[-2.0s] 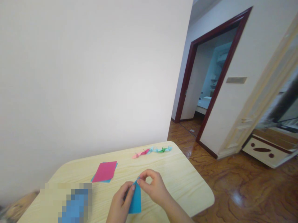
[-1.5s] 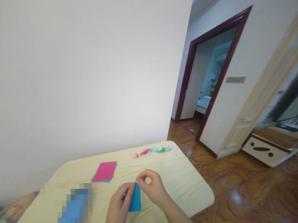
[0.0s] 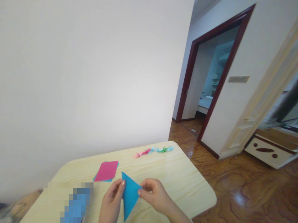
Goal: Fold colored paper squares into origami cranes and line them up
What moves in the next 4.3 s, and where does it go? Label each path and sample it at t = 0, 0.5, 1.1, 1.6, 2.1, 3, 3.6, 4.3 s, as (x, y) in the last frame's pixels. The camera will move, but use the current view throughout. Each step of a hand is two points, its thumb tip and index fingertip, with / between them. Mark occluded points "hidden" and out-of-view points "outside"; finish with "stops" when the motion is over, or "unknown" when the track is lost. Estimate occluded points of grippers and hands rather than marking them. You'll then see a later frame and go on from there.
blue origami paper: (130, 195) (136, 194) (135, 196) (133, 188) (129, 186) (131, 183) (127, 204) (126, 203)
left hand: (127, 183)/(127, 183) (129, 188)/(127, 190) (133, 192)/(131, 200) (131, 188)/(130, 194) (130, 190)/(128, 198) (117, 191)/(116, 192) (125, 197)/(121, 184) (127, 195)/(125, 197)
right hand: (137, 192)/(138, 191) (142, 186)/(141, 184) (142, 183)/(140, 184) (133, 200)/(132, 204) (134, 206)/(135, 211) (143, 186)/(144, 192) (144, 191)/(143, 195) (142, 192)/(143, 196)

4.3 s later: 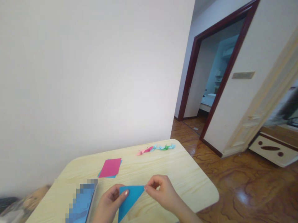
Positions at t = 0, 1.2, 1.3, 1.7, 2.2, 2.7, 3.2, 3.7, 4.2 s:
blue origami paper: (130, 198) (130, 196) (130, 196) (134, 194) (131, 198) (141, 181) (137, 180) (136, 180) (136, 185)
left hand: (130, 190)/(129, 192) (130, 189)/(128, 191) (131, 189)/(128, 190) (132, 189)/(130, 196) (130, 183)/(130, 186) (130, 186)/(127, 182) (132, 184)/(133, 182) (136, 186)/(134, 183) (130, 184)/(132, 175)
right hand: (145, 187)/(146, 191) (149, 175)/(149, 184) (146, 180)/(144, 183) (138, 187)/(143, 186) (141, 193)/(136, 195) (144, 189)/(144, 173) (145, 190)/(138, 188) (141, 190)/(138, 190) (140, 185)/(143, 190)

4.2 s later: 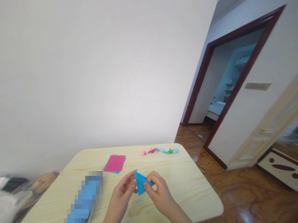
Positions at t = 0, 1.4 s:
blue origami paper: (142, 183) (142, 191)
left hand: (136, 181)/(137, 172) (137, 185)/(136, 193)
right hand: (145, 183)/(148, 189) (144, 190)/(145, 193)

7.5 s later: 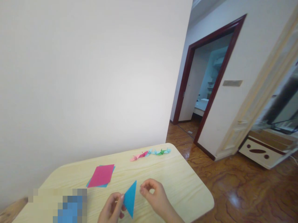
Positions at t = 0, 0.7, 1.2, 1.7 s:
blue origami paper: (130, 198) (134, 194) (128, 189) (128, 191)
left hand: (126, 197)/(124, 202) (129, 196)/(128, 197) (126, 197)/(129, 193) (125, 198)/(128, 191)
right hand: (142, 187)/(143, 188) (136, 195)/(135, 193) (134, 199)/(134, 194) (132, 200)/(131, 198)

